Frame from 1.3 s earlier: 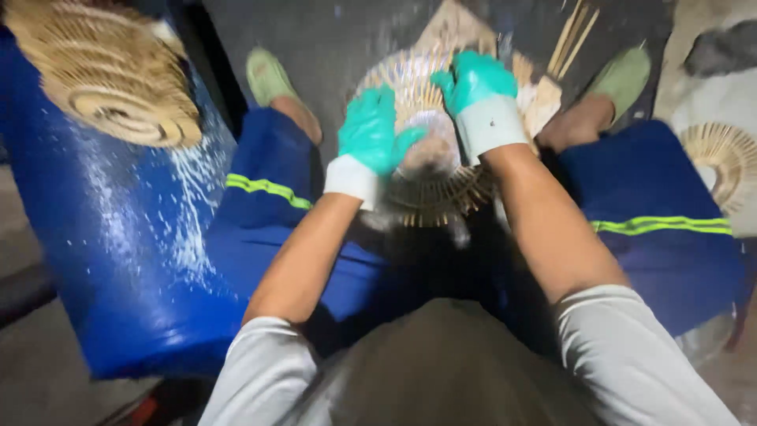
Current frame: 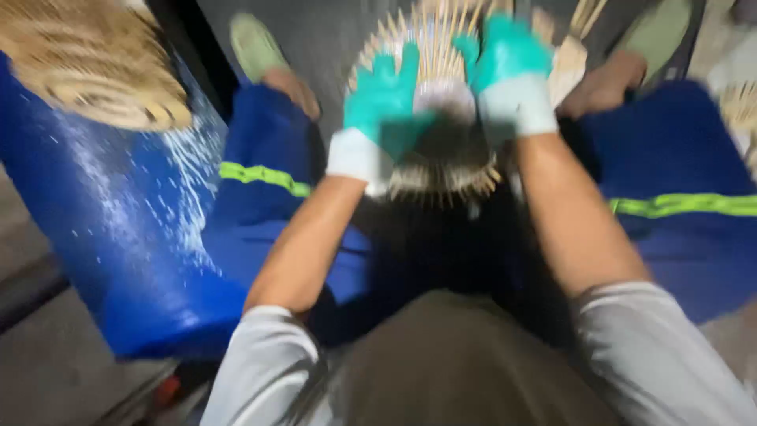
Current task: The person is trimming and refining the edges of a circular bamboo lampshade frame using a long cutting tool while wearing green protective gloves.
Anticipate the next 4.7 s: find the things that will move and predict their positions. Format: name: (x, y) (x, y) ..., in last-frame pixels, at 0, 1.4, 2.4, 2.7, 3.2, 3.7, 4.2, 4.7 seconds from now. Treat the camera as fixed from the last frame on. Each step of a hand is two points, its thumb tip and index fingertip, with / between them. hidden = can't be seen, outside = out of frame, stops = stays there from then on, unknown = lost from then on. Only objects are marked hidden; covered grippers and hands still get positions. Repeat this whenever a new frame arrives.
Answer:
circular spoked bamboo frame: (440, 104) (412, 133) (415, 118) (420, 125) (417, 119) (417, 105) (418, 99) (411, 112)
left hand: (430, 122)/(410, 43) (394, 83)/(382, 76) (400, 54)/(385, 42) (360, 68)/(355, 62) (415, 124)/(383, 48) (413, 122)/(370, 54) (358, 102)/(335, 67) (394, 121)/(350, 58)
right hand: (457, 47)/(484, 36) (403, 67)/(437, 68) (401, 57)/(435, 54) (483, 34)/(503, 48) (451, 64)/(482, 71) (473, 51)/(502, 61) (557, 69)/(556, 98) (472, 94)/(494, 100)

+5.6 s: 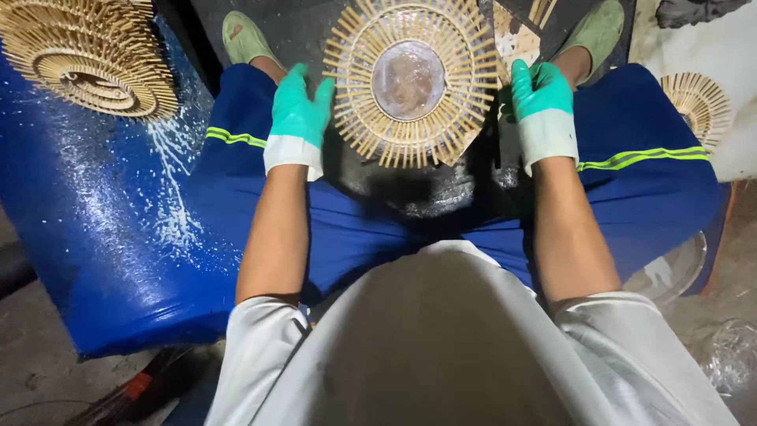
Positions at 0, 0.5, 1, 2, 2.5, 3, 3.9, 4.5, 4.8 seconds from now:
circular spoked bamboo frame: (408, 79) (409, 74) (411, 90) (415, 74) (407, 70) (405, 61) (402, 80) stops
long dark metal cutting blade: (494, 78) (494, 78) (494, 78) (494, 78) (494, 78) (494, 78) (506, 75) (553, 119) (681, 130)
left hand: (332, 85)/(308, 71) (386, 90)/(324, 33) (409, 97)/outside (395, 88)/(355, 7) (398, 101)/(352, 14) (391, 96)/(336, 26) (412, 113)/(380, 48) (412, 114)/(405, 52) (412, 114)/(407, 47)
right hand: (518, 63)/(519, 81) (462, 64)/(497, 56) (462, 49)/(485, 53) outside/(512, 11) (457, 20)/(482, 33) (460, 70)/(494, 56) (487, 97)/(500, 101) (544, 85)/(526, 87) (643, 98)/(601, 77)

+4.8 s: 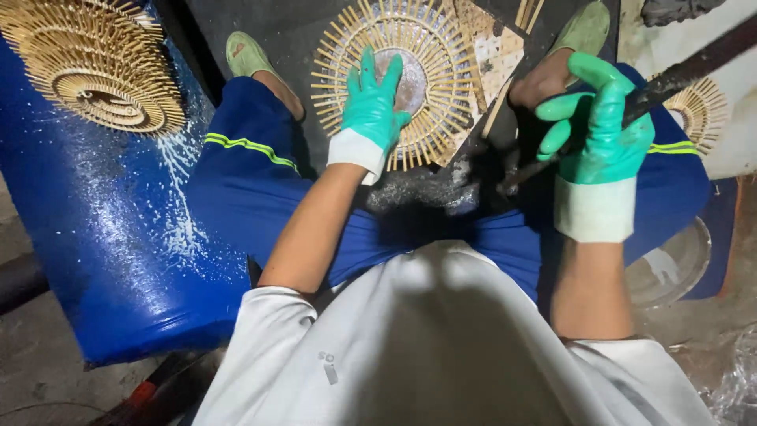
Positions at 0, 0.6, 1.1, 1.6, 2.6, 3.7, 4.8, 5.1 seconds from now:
long dark metal cutting blade: (627, 109) (547, 136) (521, 149) (500, 169) (506, 161) (576, 174) (553, 175) (556, 169)
left hand: (406, 119)/(398, 56) (413, 112)/(390, 44) (408, 123)/(402, 51) (411, 108)/(377, 42) (410, 115)/(392, 46) (403, 113)/(379, 52) (398, 117)/(390, 64) (403, 120)/(395, 63)
right hand: (615, 89)/(577, 72) (545, 136)/(550, 97) (515, 143)/(502, 129) (504, 157)/(497, 139) (501, 154)/(491, 139) (515, 134)/(508, 115) (487, 139)/(477, 130) (493, 134)/(486, 122)

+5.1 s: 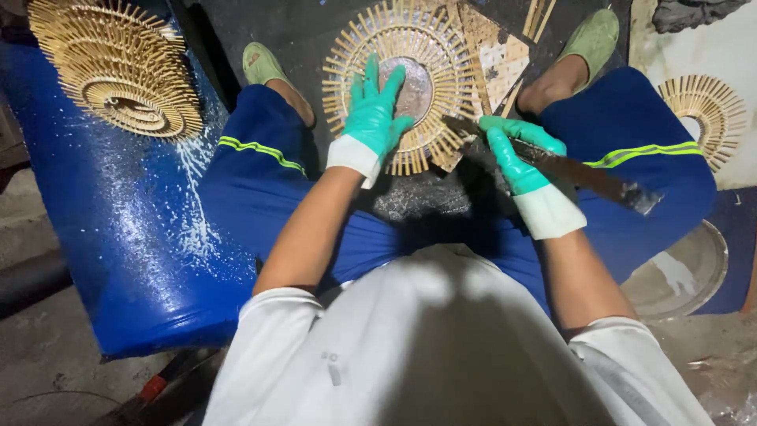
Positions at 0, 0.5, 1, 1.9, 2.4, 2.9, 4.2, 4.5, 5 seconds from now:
circular spoked bamboo frame: (402, 91) (397, 91) (399, 94) (392, 102) (395, 77) (395, 86) (401, 83) stops
long dark metal cutting blade: (546, 161) (518, 175) (502, 166) (594, 90) (577, 110) (578, 122) (561, 123) stops
left hand: (407, 123)/(399, 67) (416, 121)/(396, 62) (414, 130)/(405, 67) (382, 111)/(352, 79) (414, 113)/(387, 58) (413, 119)/(390, 63) (414, 122)/(411, 70) (411, 117)/(402, 71) (412, 120)/(399, 64)
right hand: (493, 133)/(487, 122) (509, 129)/(503, 103) (493, 140)/(478, 127) (594, 67)/(580, 56) (514, 103)/(503, 104) (512, 99)/(503, 97) (506, 100)/(501, 95) (521, 120)/(516, 115) (555, 164)/(548, 160)

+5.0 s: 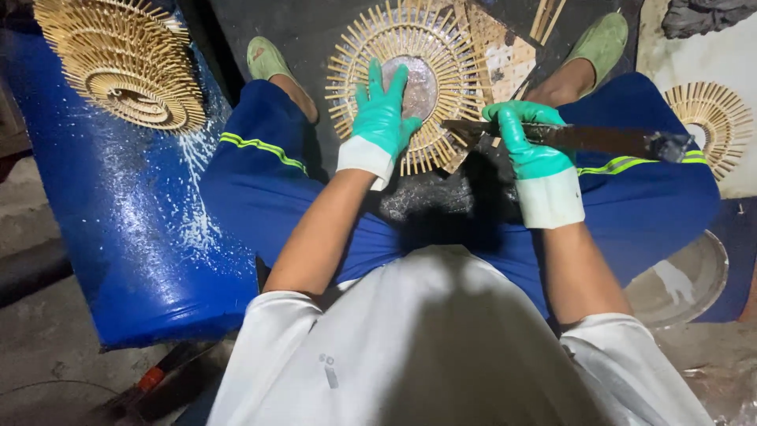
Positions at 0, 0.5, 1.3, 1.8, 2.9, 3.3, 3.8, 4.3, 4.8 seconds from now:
circular spoked bamboo frame: (406, 89) (405, 92) (402, 96) (402, 98) (402, 106) (454, 85) (492, 101) (402, 77) (399, 71)
long dark metal cutting blade: (562, 136) (561, 138) (578, 129) (507, 175) (451, 99) (508, 88) (538, 113) (576, 144) (526, 160)
left hand: (413, 127)/(402, 71) (414, 128)/(412, 77) (408, 133)/(410, 87) (409, 135)/(414, 92) (334, 110)/(337, 112) (402, 109)/(418, 94) (477, 96)/(481, 73) (418, 96)/(410, 47) (417, 104)/(404, 38)
right hand: (554, 176)/(548, 172) (564, 178)/(557, 174) (533, 96)/(526, 100) (502, 139)/(482, 135) (432, 95)/(438, 95) (491, 70)/(488, 80) (537, 64)/(521, 66) (591, 118)/(576, 103) (526, 139)/(519, 122)

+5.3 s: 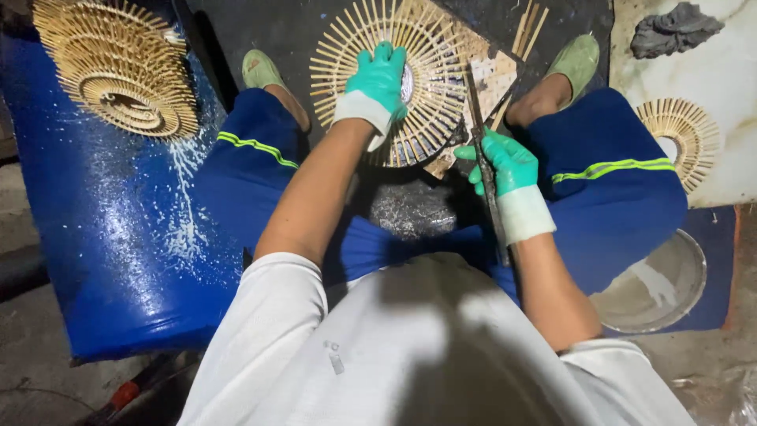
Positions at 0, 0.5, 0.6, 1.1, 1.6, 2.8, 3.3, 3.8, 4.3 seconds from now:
long dark metal cutting blade: (485, 163) (495, 163) (495, 163) (496, 161) (500, 161) (501, 163) (502, 158) (492, 178) (497, 171)
left hand: (397, 113)/(403, 58) (394, 113)/(404, 56) (393, 112)/(405, 57) (408, 110)/(415, 59) (404, 110)/(411, 51) (403, 110)/(417, 51) (413, 110)/(421, 55) (412, 105)/(417, 49) (414, 107)/(413, 51)
right hand: (487, 141)/(475, 135) (497, 140)/(486, 134) (498, 139)/(488, 133) (497, 139)/(483, 131) (501, 137)/(489, 132) (503, 136)/(489, 135) (503, 135)/(489, 132) (494, 152)/(482, 150) (500, 146)/(489, 145)

